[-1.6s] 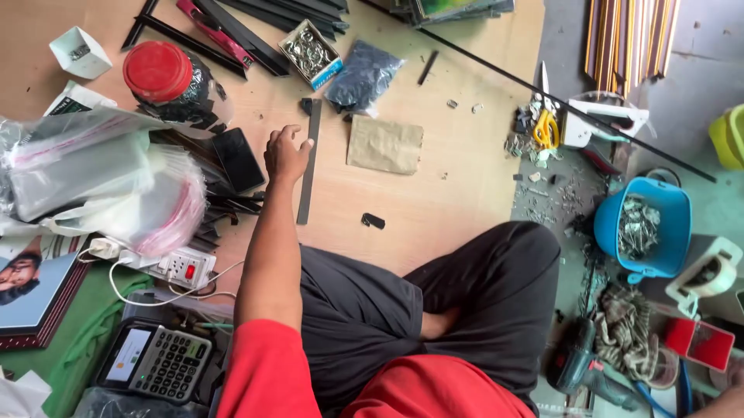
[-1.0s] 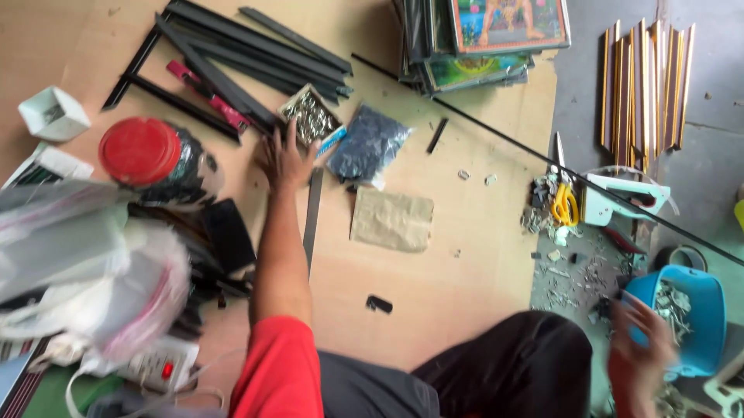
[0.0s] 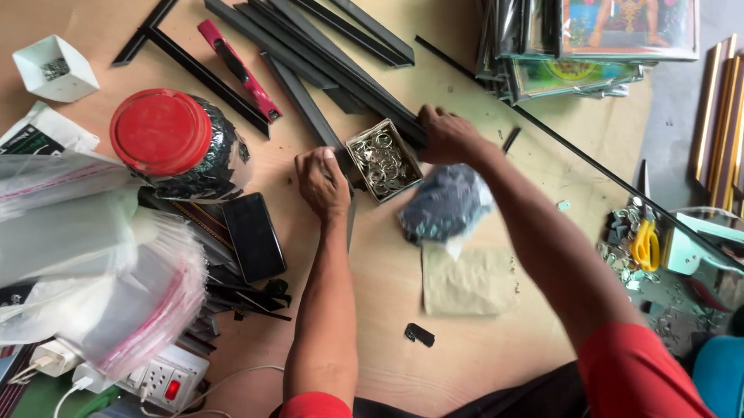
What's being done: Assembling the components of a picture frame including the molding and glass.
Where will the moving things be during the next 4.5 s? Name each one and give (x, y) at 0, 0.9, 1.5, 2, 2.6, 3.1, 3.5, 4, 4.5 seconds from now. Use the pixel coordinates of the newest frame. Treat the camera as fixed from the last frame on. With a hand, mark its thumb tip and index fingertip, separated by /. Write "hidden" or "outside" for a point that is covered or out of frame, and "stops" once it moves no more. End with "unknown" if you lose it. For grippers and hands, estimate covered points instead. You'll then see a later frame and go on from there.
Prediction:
long black molding strip: (355, 72) (396, 98) (663, 301) (603, 307) (691, 356) (691, 356) (691, 356) (587, 250) outside
short black molding strip: (308, 110) (331, 138) (392, 240) outside outside outside outside outside outside
plastic bag of black clips: (445, 206) (475, 226) stops
left hand: (329, 150)/(329, 144) (322, 161)/(312, 140) (373, 225)/(381, 200) (446, 240)/(444, 234) (475, 313)/(469, 319) (480, 345)/(468, 360) (537, 379)/(507, 346) (441, 278)/(437, 263) (454, 250)/(430, 241)
right hand: (423, 148)/(428, 113) (458, 187)/(462, 163) (610, 385)/(553, 344) (561, 324)/(577, 298) (634, 357)/(631, 366) (647, 323)/(642, 359) (609, 322)/(605, 354) (533, 250)/(563, 238) (590, 304)/(600, 282)

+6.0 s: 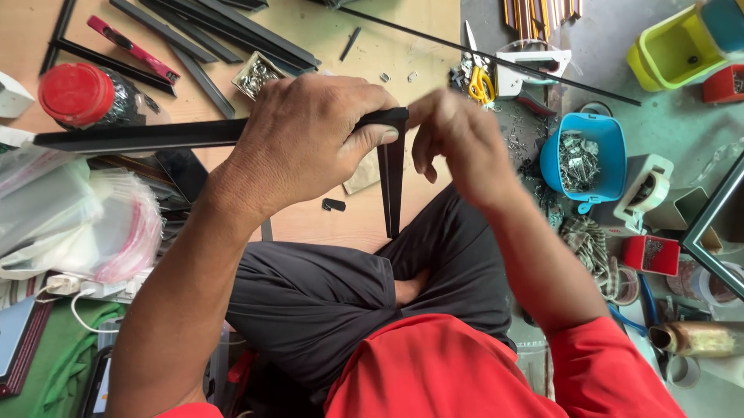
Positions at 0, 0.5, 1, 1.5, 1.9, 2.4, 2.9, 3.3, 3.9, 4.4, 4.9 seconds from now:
long black molding strip: (215, 134) (226, 132) (225, 131) (222, 120) (231, 122) (289, 55) (336, 45) (277, 71) (263, 81) (249, 91) (222, 94)
short black molding strip: (392, 180) (403, 178) (400, 178) (400, 175) (398, 182) (398, 148) (390, 143) (388, 155) (387, 147) (387, 139) (382, 148)
left hand: (392, 136)/(389, 115) (409, 138)/(394, 114) (408, 135)/(402, 106) (436, 153)/(365, 102) (425, 118)/(363, 112) (376, 81)/(324, 89) (356, 102)/(320, 100) (354, 101)/(313, 101) unknown
right hand: (420, 113)/(406, 130) (432, 105)/(427, 104) (419, 123)/(420, 98) (418, 98)/(425, 86) (417, 107)/(424, 87) (582, 97)/(583, 94) (569, 163)/(570, 156) (573, 162)/(586, 159) (600, 142)/(600, 127) (526, 86)/(506, 81) (432, 76)/(424, 80)

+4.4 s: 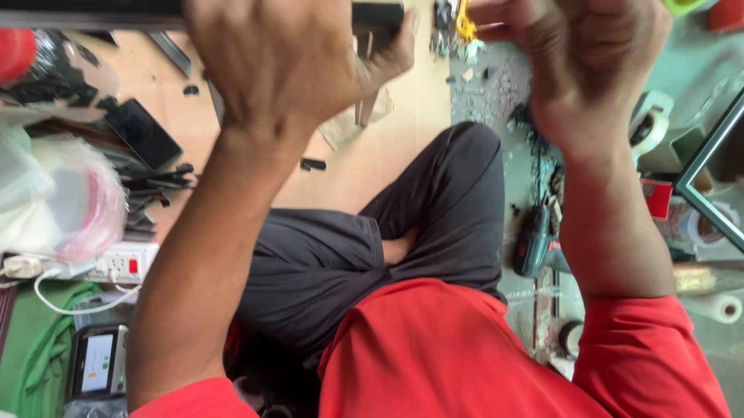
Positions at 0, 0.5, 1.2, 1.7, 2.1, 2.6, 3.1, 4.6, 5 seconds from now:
long black molding strip: (163, 14) (153, 23) (174, 18) (172, 11) (156, 16) outside (139, 5) (157, 5) (175, 11)
short black molding strip: (367, 87) (363, 99) (374, 97) (375, 92) (376, 96) (367, 68) (362, 103) (367, 107) (376, 107)
wooden-handled hammer: hidden hidden hidden hidden hidden (519, 226) (690, 55) outside outside
left hand: (404, 7)/(321, 7) (398, 14)/(327, 23) (395, 30)/(338, 9) (423, 27)/outside (399, 25)/outside (373, 10)/(342, 5) (399, 21)/(317, 24) (426, 43)/(334, 27) (416, 26)/(347, 18)
right hand: (536, 9)/(512, 5) outside/(410, 4) (432, 40)/(425, 10) (390, 42)/(405, 5) unknown

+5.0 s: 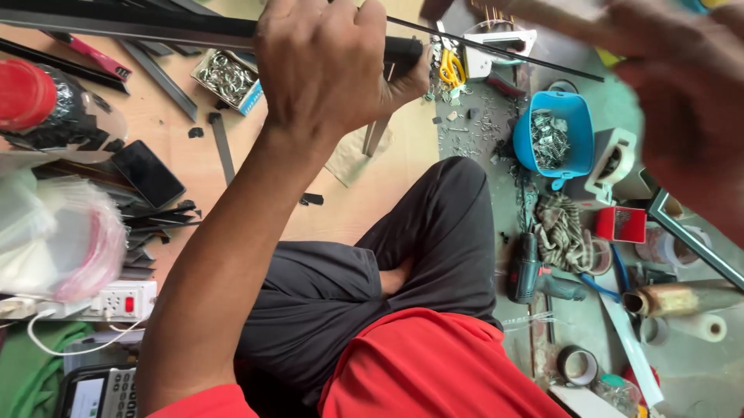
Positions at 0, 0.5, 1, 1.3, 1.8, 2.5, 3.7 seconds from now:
long black molding strip: (203, 31) (209, 22) (205, 14) (201, 14) (197, 12) (205, 1) (268, 24)
short black molding strip: (379, 116) (383, 112) (388, 107) (386, 106) (386, 105) (405, 81) (457, 116)
wooden-handled hammer: (546, 17) (553, 26) (538, 41) (525, 35) (530, 34) (529, 203) (515, 233)
left hand: (416, 45)/(352, 39) (437, 56)/(355, 38) (436, 44)/(358, 33) (431, 47)/(357, 46) (448, 56)/(362, 38) (411, 26)/outside (420, 101)/(418, 54)
right hand: (639, 77)/(611, 26) (641, 78)/(621, 20) (598, 92)/(586, 35) (601, 104)/(582, 41) (629, 83)/(612, 32) (533, 215)/(535, 202) (523, 108)/(535, 93)

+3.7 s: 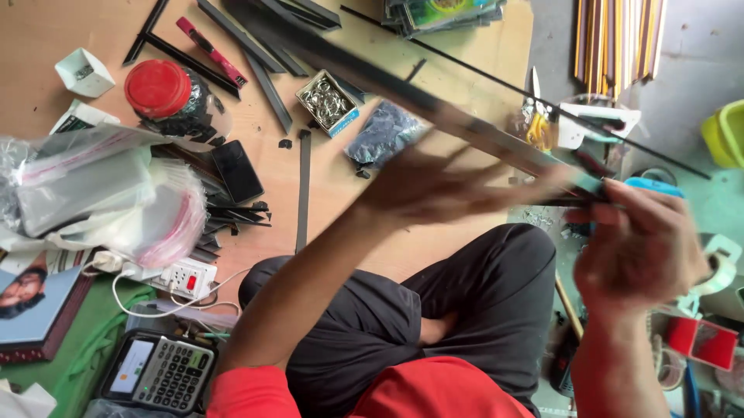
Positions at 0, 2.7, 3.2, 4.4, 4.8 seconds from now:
long black molding strip: (407, 99) (357, 189) stops
short black molding strip: (552, 200) (176, 114) (248, 153) stops
L-shaped black frame half: (148, 29) hidden (382, 158) (332, 154) (347, 154)
right hand: (608, 196)/(623, 184) (453, 214)/(458, 206) (501, 189)/(512, 177) (497, 175)/(506, 169) (499, 175)/(503, 172)

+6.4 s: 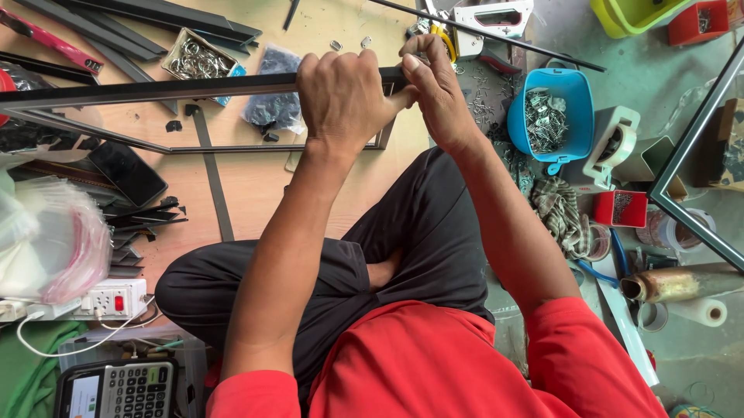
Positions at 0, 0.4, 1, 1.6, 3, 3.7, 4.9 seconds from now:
L-shaped black frame half: (198, 88) (192, 95) (190, 91) (249, 94) (217, 92) (213, 92) (238, 87)
left hand: (422, 98)/(366, 85) (414, 87)/(367, 87) (418, 94)/(366, 91) (416, 88)/(361, 101) (422, 84)/(365, 95) (417, 78)/(367, 91) (433, 93)/(368, 82)
right hand: (410, 61)/(405, 56) (397, 78)/(399, 55) (393, 93)/(395, 74) (553, 77)/(557, 79) (525, 95)/(521, 87) (408, 71)/(408, 70) (401, 102)/(393, 27)

